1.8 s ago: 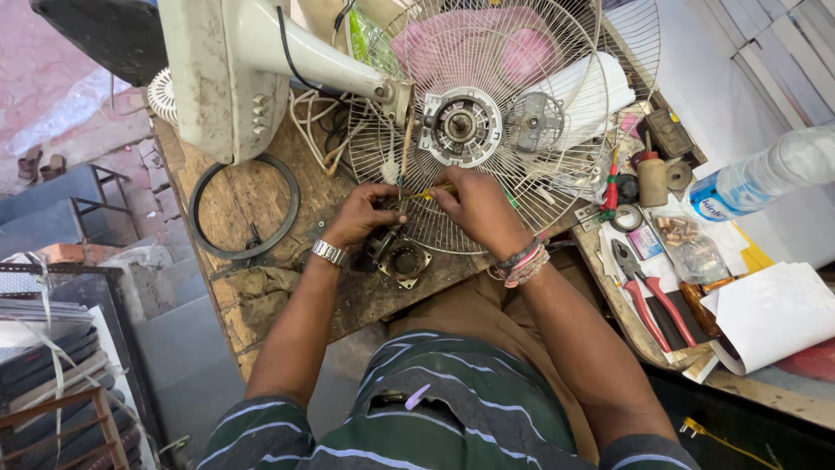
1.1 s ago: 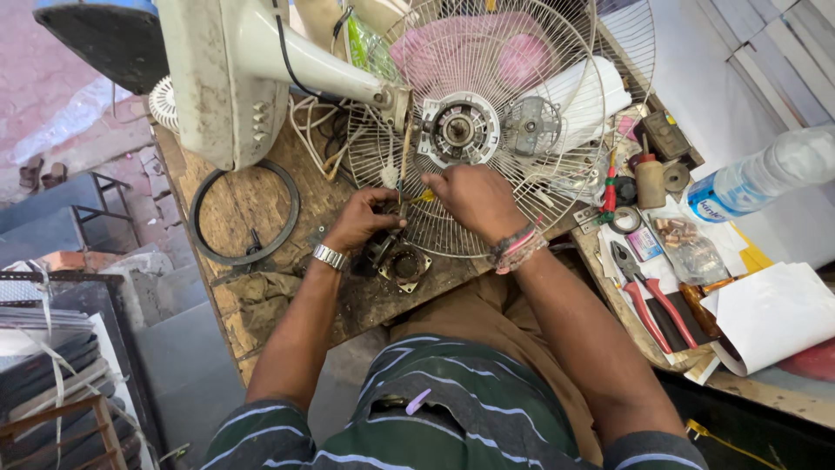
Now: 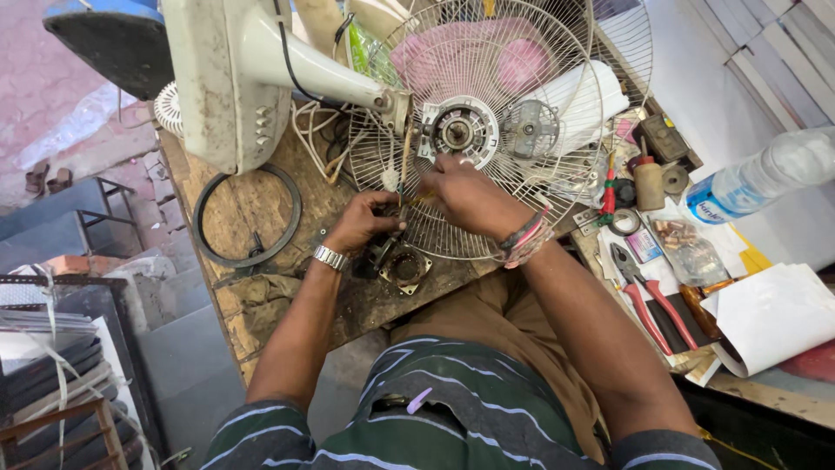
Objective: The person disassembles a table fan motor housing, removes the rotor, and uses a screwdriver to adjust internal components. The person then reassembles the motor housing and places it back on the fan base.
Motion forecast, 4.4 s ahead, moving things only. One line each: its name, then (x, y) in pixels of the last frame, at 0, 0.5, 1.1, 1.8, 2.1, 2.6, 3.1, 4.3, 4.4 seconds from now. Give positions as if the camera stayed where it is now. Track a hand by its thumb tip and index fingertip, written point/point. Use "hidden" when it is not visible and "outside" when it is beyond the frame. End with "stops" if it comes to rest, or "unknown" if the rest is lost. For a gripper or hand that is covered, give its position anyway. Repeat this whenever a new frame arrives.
yellow-handled screwdriver: (425, 198) (424, 198) (422, 202) (425, 198) (424, 196) (423, 195) (416, 202) (409, 226) (412, 225)
left hand: (405, 229)/(409, 202) (404, 228)/(409, 202) (404, 223)/(409, 204) (407, 225)/(410, 204) (406, 224)/(409, 204) (407, 225)/(407, 201) (405, 225)/(407, 204) (395, 215)/(398, 192) (397, 216)/(398, 194)
right hand: (422, 202)/(422, 187) (420, 192)/(428, 173) (431, 203)/(423, 197) (428, 198)/(430, 190) (423, 185)/(438, 189) (421, 182)/(436, 187) (419, 201)/(425, 193) (402, 232)/(401, 197) (406, 230)/(404, 199)

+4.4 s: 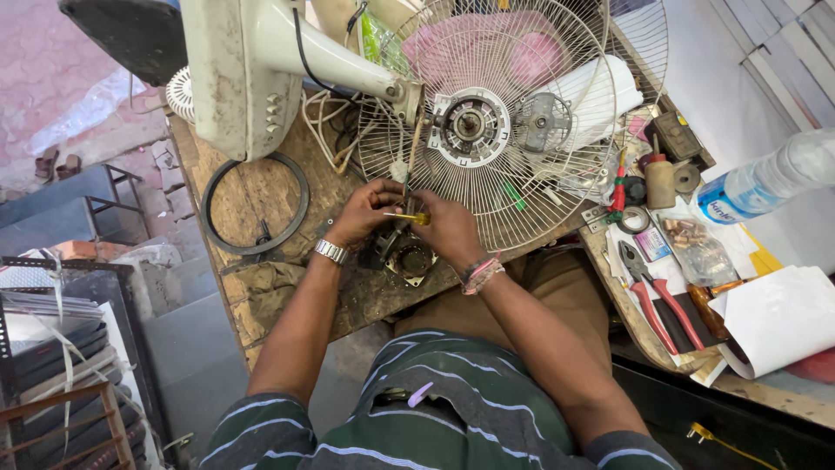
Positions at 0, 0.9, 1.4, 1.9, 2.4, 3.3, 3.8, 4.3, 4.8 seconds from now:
yellow-handled screwdriver: (419, 218) (445, 209) (441, 209) (435, 211) (453, 211) (435, 211) (429, 209) stops
left hand: (403, 209)/(405, 187) (393, 206)/(391, 186) (387, 198)/(386, 193) (417, 216)/(419, 227) (406, 215)/(403, 209) stops
right hand: (413, 224)/(412, 192) (426, 226)/(422, 201) (421, 224)/(418, 198) (417, 227)/(415, 199) (451, 224)/(455, 200) (441, 212)/(450, 211) (433, 219)/(431, 205) (433, 216)/(432, 193) (433, 217)/(450, 210)

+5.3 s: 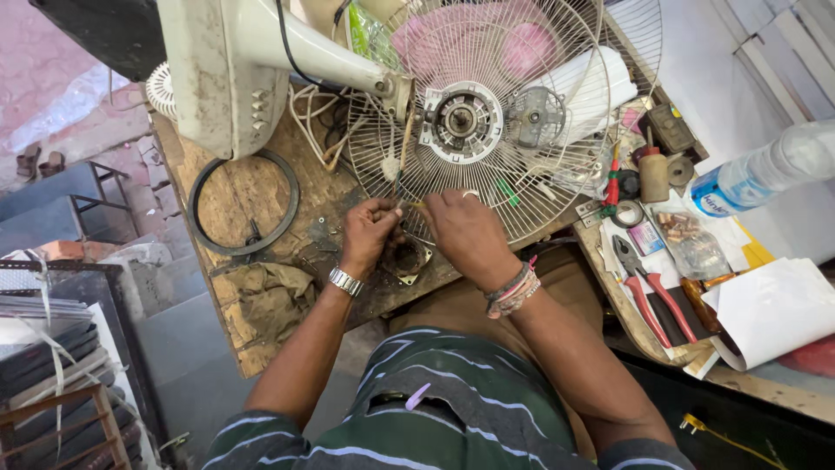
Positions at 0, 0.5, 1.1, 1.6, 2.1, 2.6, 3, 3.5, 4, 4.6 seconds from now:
yellow-handled screwdriver: (421, 205) (436, 204) (424, 205) (415, 199) (419, 208) (429, 209) (449, 223) (489, 219) (512, 225) (527, 226)
small metal pivot piece: hidden hidden hidden hidden hidden hidden hidden (387, 212) (447, 185) (461, 166)
left hand: (399, 211)/(400, 208) (398, 209)/(399, 207) (400, 210)/(401, 206) (402, 210)/(401, 206) (401, 211)/(400, 206) (399, 215)/(399, 211) (411, 227)/(408, 221) (391, 208)/(389, 195) (460, 186)/(450, 178) (473, 173)/(466, 144)
right hand: (421, 213)/(433, 206) (440, 203)/(448, 199) (426, 214)/(432, 202) (414, 200)/(428, 196) (420, 209)/(426, 200) (432, 219)/(440, 200) (453, 233)/(454, 215) (497, 229)/(500, 214) (519, 236)/(521, 223) (531, 237)/(534, 224)

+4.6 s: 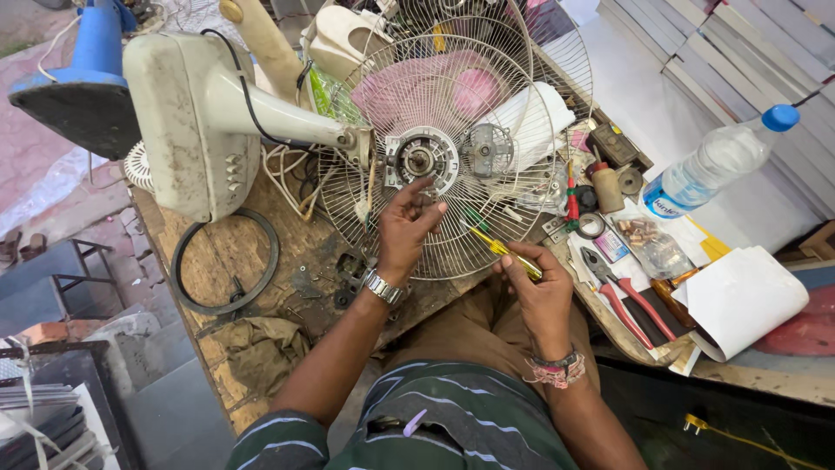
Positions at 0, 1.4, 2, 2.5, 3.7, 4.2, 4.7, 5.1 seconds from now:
yellow-handled screwdriver: (501, 249) (508, 249) (513, 243) (513, 233) (506, 213) (510, 209) (502, 205) (500, 204)
small metal pivot piece: (432, 201) (459, 203) (462, 206) (462, 210) (453, 205) stops
left hand: (443, 206)/(433, 180) (460, 209)/(452, 181) (458, 217)/(465, 185) (459, 217)/(468, 187) (448, 208)/(458, 176) (446, 209)/(451, 178) stops
right hand: (506, 259)/(508, 246) (515, 259)/(516, 246) (520, 252)/(524, 238) (524, 239)/(522, 229) (526, 207)/(520, 196) (518, 209)/(517, 209) (508, 205)/(510, 203) (503, 211)/(510, 198)

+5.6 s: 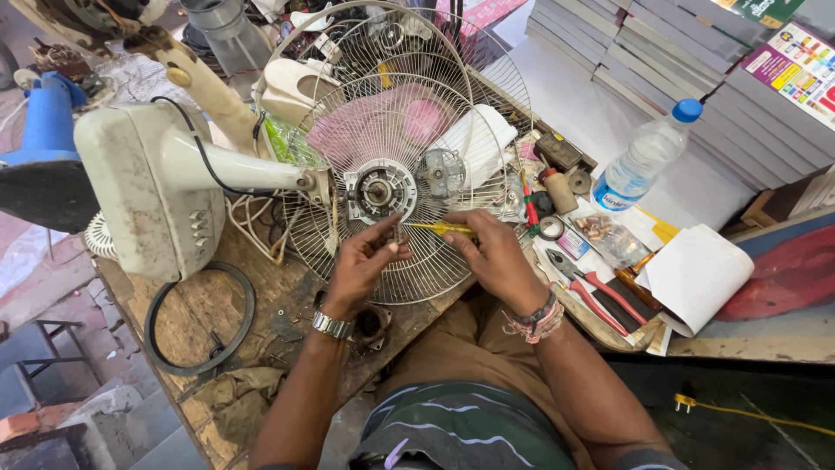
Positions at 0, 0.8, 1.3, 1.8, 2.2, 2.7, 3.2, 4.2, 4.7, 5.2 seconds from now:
yellow-handled screwdriver: (441, 228) (416, 259) (424, 286) (441, 290) (415, 267) (377, 246) stops
small metal pivot piece: (397, 235) (368, 261) (303, 311) hidden hidden hidden hidden hidden hidden hidden
left hand: (396, 244)/(398, 213) (364, 271)/(365, 242) (314, 308)/(300, 292) (327, 287)/(320, 275) (353, 280)/(350, 271) (347, 275)/(345, 274) (356, 277)/(346, 265) (355, 277)/(351, 274) (350, 293)/(346, 287) (348, 308)/(346, 307)
right hand: (449, 228)/(448, 217) (427, 273)/(424, 252) (435, 295)/(425, 283) (425, 304)/(427, 303) (393, 275)/(403, 277) (358, 254)/(373, 264) stops

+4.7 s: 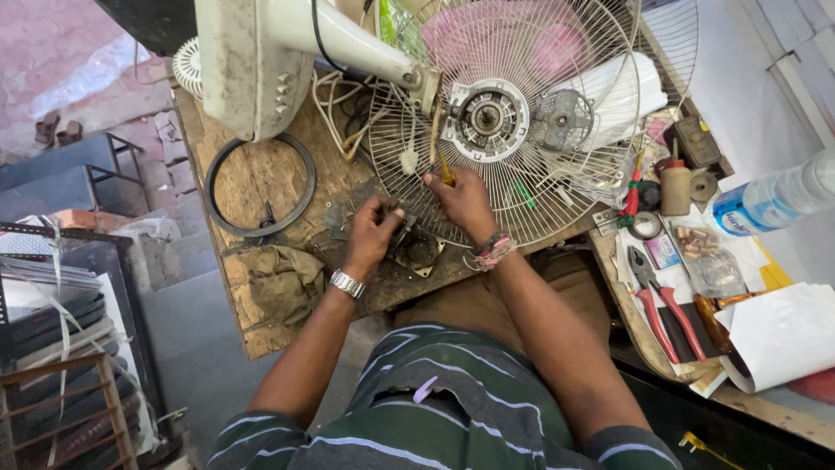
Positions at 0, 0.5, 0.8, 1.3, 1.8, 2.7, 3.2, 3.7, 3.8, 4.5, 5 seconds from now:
yellow-handled screwdriver: (446, 172) (448, 171) (478, 185) (439, 262) (420, 279) (432, 278) (441, 267) (463, 261) (471, 263) (485, 263) (528, 258)
motor end housing with gearbox: (393, 222) (387, 229) (391, 221) (384, 229) (383, 229) (335, 174) stops
square motor stator with windings: (419, 251) (419, 251) (419, 251) (419, 251) (419, 251) (419, 251) (419, 251) (419, 251) (419, 251) (421, 262) (464, 174)
left hand: (401, 213)/(399, 206) (395, 226)/(392, 225) (393, 210)/(390, 201) (380, 245)/(355, 219) (398, 250)/(366, 204) (355, 195)/(304, 133) (328, 183)/(288, 152) (400, 269)/(345, 211) (401, 273)/(348, 222) (415, 283)/(406, 239) (451, 208)/(433, 129)
right hand: (425, 176)/(433, 190) (428, 175)/(433, 186) (452, 187)/(452, 198) (429, 273)/(432, 253) (429, 283)/(424, 266) (435, 287)/(426, 265) (435, 282)/(437, 257) (453, 271)/(459, 268) (458, 274)/(461, 271) (473, 272)/(473, 270) (508, 264)/(508, 259)

